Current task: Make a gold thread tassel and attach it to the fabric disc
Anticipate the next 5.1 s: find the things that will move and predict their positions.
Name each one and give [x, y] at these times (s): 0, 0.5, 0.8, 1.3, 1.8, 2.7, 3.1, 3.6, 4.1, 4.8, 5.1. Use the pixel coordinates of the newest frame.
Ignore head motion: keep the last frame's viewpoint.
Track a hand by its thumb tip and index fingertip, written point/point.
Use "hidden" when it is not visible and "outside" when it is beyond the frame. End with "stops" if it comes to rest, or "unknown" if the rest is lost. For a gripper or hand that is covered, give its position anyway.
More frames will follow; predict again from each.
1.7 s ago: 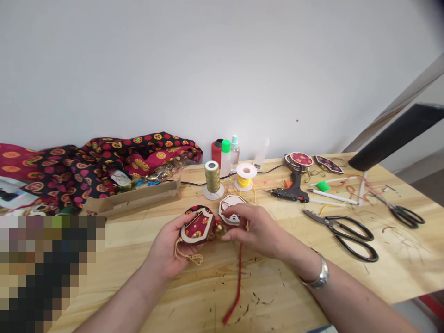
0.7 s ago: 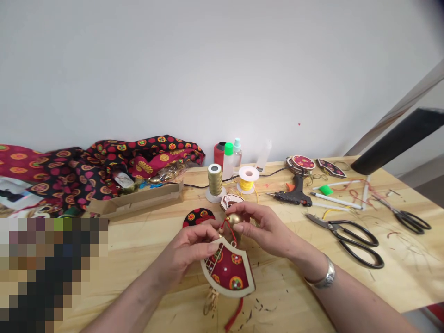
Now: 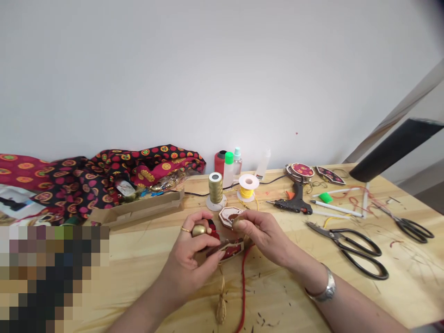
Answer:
fan-shaped wooden ornament with red fabric: [228, 252] [231, 257] [231, 258] [233, 265] [236, 282] [235, 284] [205, 247] [192, 245] [193, 236] [217, 236] [220, 241]
left hand: [218, 247]/[223, 251] [219, 251]/[233, 247] [221, 258]/[234, 258] [224, 260]/[229, 263] [230, 267]/[226, 272] [224, 270]/[226, 271] [196, 235]/[210, 222] [183, 230]/[196, 218] [183, 230]/[191, 213] [208, 222]/[210, 218] [210, 229]/[214, 224]
right hand: [236, 221]/[237, 233] [235, 236]/[220, 227] [230, 241]/[214, 238] [236, 230]/[226, 232] [235, 233]/[226, 235] [236, 221]/[233, 217] [243, 208]/[240, 201] [248, 204]/[251, 217] [268, 191]/[267, 205] [240, 223]/[244, 220] [232, 236]/[229, 240]

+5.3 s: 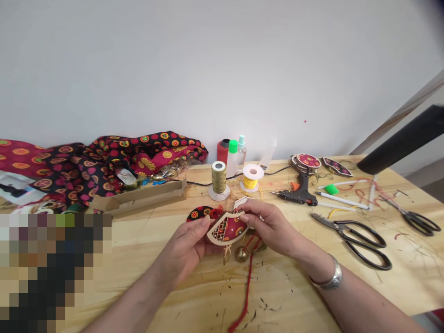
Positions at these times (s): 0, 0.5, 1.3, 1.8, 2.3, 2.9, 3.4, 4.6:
fan-shaped wooden ornament with red fabric: [228, 228] [226, 239] [225, 229] [228, 232] [226, 235] [227, 229] [223, 224] [217, 229]
left hand: [212, 218]/[225, 222] [229, 249]/[231, 212] [234, 245]/[220, 201] [233, 244]/[223, 202] [223, 238]/[229, 210] [232, 242]/[223, 204] [217, 218]/[210, 197] [213, 223]/[218, 214]
right hand: [240, 215]/[234, 222] [237, 223]/[232, 214] [238, 248]/[218, 240] [242, 244]/[226, 246] [238, 233]/[221, 228] [239, 233]/[223, 228] [232, 225]/[226, 226] [238, 219]/[231, 223]

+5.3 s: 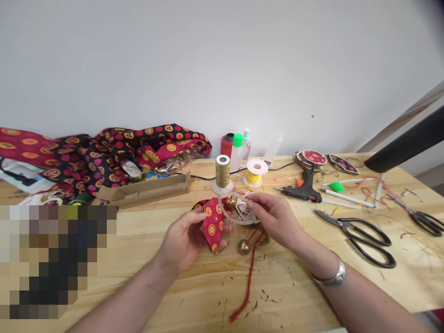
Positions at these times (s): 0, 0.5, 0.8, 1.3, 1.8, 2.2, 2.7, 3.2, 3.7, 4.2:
fan-shaped wooden ornament with red fabric: [221, 220] [223, 221] [223, 225] [202, 218] [208, 213] [205, 215] [203, 210] stops
octagonal wooden ornament with cat face: [250, 205] [250, 205] [250, 205] [251, 205] [252, 194] [242, 201] [227, 221] [229, 222] [231, 224] [215, 214]
left hand: [209, 216]/[218, 209] [213, 210]/[226, 207] [226, 221]/[231, 210] [202, 208]/[212, 198] [213, 206]/[203, 188] [215, 215]/[215, 194] [223, 235]/[223, 193] [236, 241]/[228, 197] [235, 244]/[231, 202] [199, 218]/[208, 189]
right hand: [247, 202]/[239, 203] [230, 242]/[226, 222] [232, 245]/[225, 236] [246, 218]/[251, 190] [249, 207]/[255, 174] [243, 226]/[247, 181] [234, 255]/[234, 193] [237, 248]/[229, 195] [243, 253]/[231, 198] [235, 253]/[221, 241]

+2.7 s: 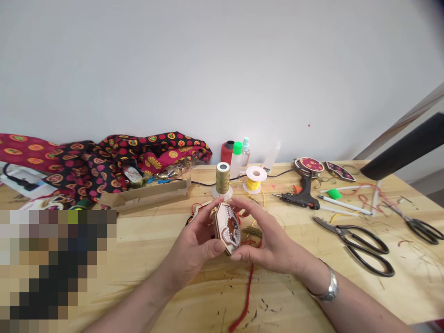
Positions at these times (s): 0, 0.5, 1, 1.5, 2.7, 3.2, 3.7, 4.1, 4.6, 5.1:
fan-shaped wooden ornament with red fabric: [198, 212] [198, 212] [198, 212] [198, 212] [198, 212] [198, 212] [198, 212] [198, 212] [206, 218] [206, 221]
octagonal wooden ornament with cat face: [228, 228] [229, 229] [231, 231] [217, 221] [166, 157] [156, 176] stops
bundle of gold threads: hidden [262, 213] [262, 213] [262, 213] [262, 213] [262, 213] [262, 213] [259, 213] [278, 205] [292, 226]
left hand: [224, 242]/[224, 200] [236, 248]/[229, 204] [235, 251]/[232, 209] [201, 225]/[209, 196] [157, 152]/[162, 142] [158, 158]/[153, 159] [227, 233]/[232, 232] [219, 229]/[227, 223] [208, 212]/[212, 207] [204, 207]/[207, 203]
right hand: [234, 262]/[234, 200] [237, 255]/[230, 202] [243, 260]/[231, 205] [235, 260]/[221, 248] [253, 222]/[249, 233] [275, 195]/[267, 212] [268, 191]/[265, 195] [257, 202]/[256, 203] [284, 194]/[282, 199] [280, 216]/[277, 223]

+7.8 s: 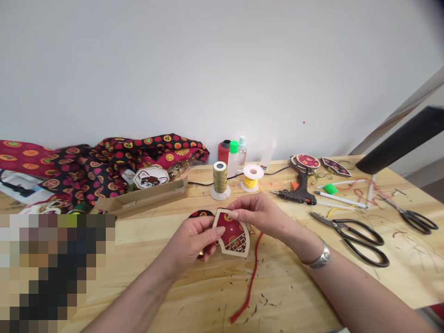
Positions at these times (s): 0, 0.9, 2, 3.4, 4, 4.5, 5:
fan-shaped wooden ornament with red fabric: [231, 233] [219, 222] [220, 226] [201, 179] stops
short red cord: [253, 279] [253, 279] [253, 279] [253, 279] [253, 279] [239, 267] [245, 266]
thin yellow cord: [250, 220] [250, 220] [250, 220] [250, 220] [250, 224] [249, 227] [263, 199]
left hand: [226, 227]/[227, 233] [214, 215]/[213, 225] [213, 217]/[217, 225] [226, 244]/[234, 251] [229, 236]/[236, 234] [250, 255]/[252, 268] [242, 265]/[249, 267]
right hand: [229, 212]/[225, 215] [252, 193]/[258, 199] [214, 235]/[224, 251] [268, 172]/[271, 189] [265, 236]/[258, 237] [257, 226]/[255, 230] [268, 201]/[268, 205]

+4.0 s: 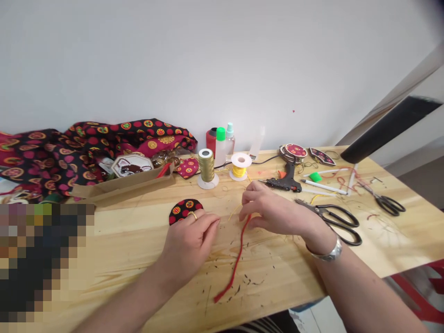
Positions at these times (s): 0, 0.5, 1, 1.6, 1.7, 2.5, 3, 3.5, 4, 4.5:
short red cord: [238, 259] [221, 251] [228, 251] [222, 227] stops
bundle of gold threads: [283, 216] [283, 216] [283, 216] [283, 216] [283, 216] [282, 214] [225, 247] [215, 231] [233, 220] [266, 199]
thin yellow cord: [235, 208] [232, 213] [250, 188] [248, 192] stops
left hand: [214, 223]/[221, 222] [233, 240]/[235, 252] [226, 250]/[233, 252] [215, 232]/[218, 244] [212, 224]/[215, 232] [212, 223]/[218, 224] [220, 220]/[226, 222] [211, 209]/[214, 218] [203, 203]/[205, 207] [201, 200]/[205, 202]
right hand: [249, 222]/[243, 224] [240, 211]/[238, 216] [255, 189]/[254, 193] [253, 196]/[249, 201] [254, 184]/[253, 190] [270, 205]/[269, 210] [220, 227]/[225, 231] [214, 228]/[218, 251] [243, 227]/[246, 246] [266, 218]/[260, 219]

